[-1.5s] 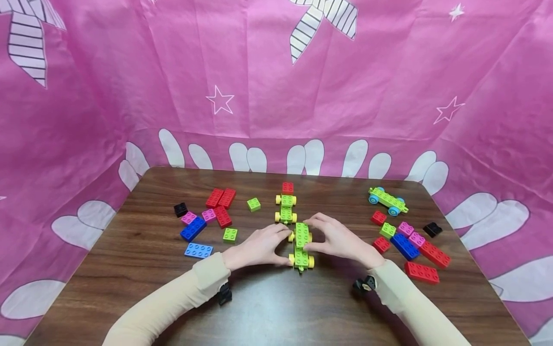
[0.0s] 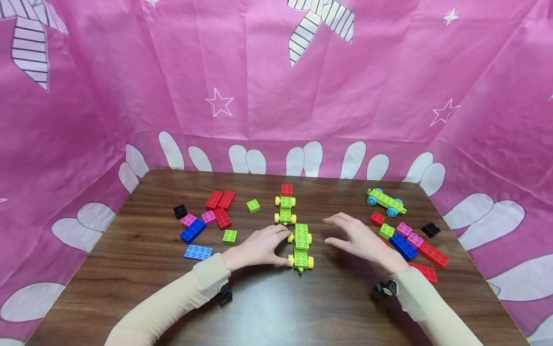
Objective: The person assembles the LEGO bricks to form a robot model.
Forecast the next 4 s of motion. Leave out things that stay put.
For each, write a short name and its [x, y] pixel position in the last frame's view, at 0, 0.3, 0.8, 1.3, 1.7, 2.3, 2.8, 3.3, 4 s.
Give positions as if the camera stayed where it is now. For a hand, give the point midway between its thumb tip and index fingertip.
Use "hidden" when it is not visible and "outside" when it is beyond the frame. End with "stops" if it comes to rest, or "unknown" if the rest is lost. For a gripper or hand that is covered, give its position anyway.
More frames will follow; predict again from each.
small red square brick: hidden hidden hidden [381, 246] [380, 245] [369, 241] [353, 230] [340, 225] [324, 223]
right hand: [331, 234] [356, 230] [379, 241] [384, 250] [386, 249] [377, 244] [360, 234] [347, 230] [329, 226]

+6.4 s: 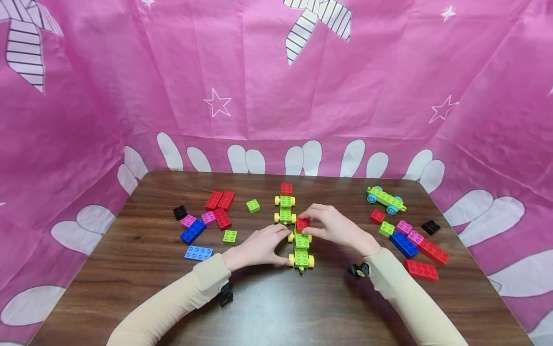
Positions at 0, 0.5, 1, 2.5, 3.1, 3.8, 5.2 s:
left hand: [297, 250] [297, 250] [298, 248] [306, 239] stops

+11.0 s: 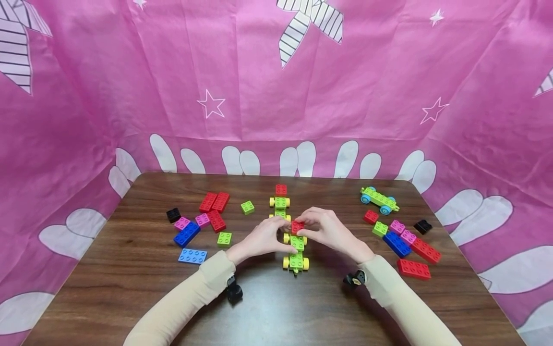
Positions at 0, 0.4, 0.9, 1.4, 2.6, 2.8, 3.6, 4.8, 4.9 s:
green toy car base with yellow wheels: [296, 251] [297, 251] [297, 250] [297, 250] [296, 251] [297, 252] [299, 252] [310, 247] [310, 246]
small red square brick: [296, 228] [298, 227] [297, 226] [297, 226] [297, 227] [298, 228] [301, 228] [311, 223] [312, 223]
left hand: [301, 241] [301, 241] [300, 241] [300, 240] [295, 248] [294, 251] [296, 253] [306, 249] [307, 248]
right hand: [302, 231] [307, 230] [307, 230] [307, 230] [308, 231] [308, 232] [311, 232] [322, 228] [323, 228]

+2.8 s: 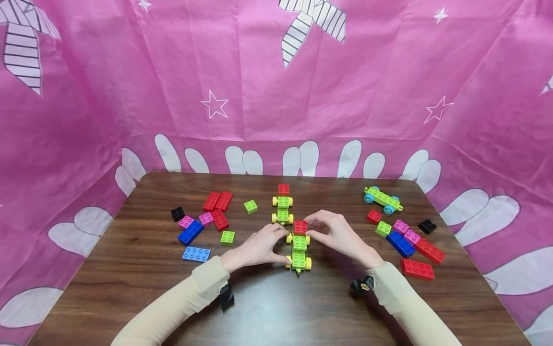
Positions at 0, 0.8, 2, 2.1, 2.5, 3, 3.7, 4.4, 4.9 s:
green toy car base with yellow wheels: [299, 251] [301, 251] [312, 246] [313, 245] [315, 241] [317, 239] [320, 234] [323, 229] [324, 227]
small red square brick: [300, 227] [303, 227] [314, 222] [314, 222] [317, 218] [319, 217] [321, 212] [323, 208] [325, 206]
left hand: [296, 250] [298, 252] [309, 248] [309, 247] [312, 244] [313, 242] [316, 238] [319, 235] [320, 233]
right hand: [311, 231] [313, 231] [325, 228] [325, 227] [328, 224] [338, 226] [370, 236] [407, 255] [416, 267]

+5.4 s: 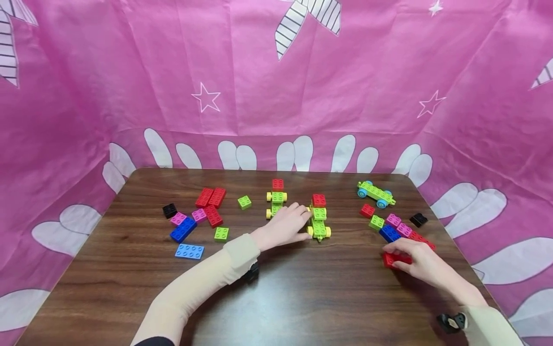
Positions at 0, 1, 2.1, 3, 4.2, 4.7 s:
long red rectangular brick: [397, 259] [371, 251] [359, 249] [355, 248] [344, 250] [334, 252]
light blue flat brick: [189, 251] [189, 251] [195, 252] [210, 257] [248, 257] [264, 253]
left hand: [317, 228] [274, 237] [203, 256] [215, 263] [245, 264] [262, 259]
right hand: [397, 261] [373, 255] [366, 253] [360, 251] [353, 253] [342, 256]

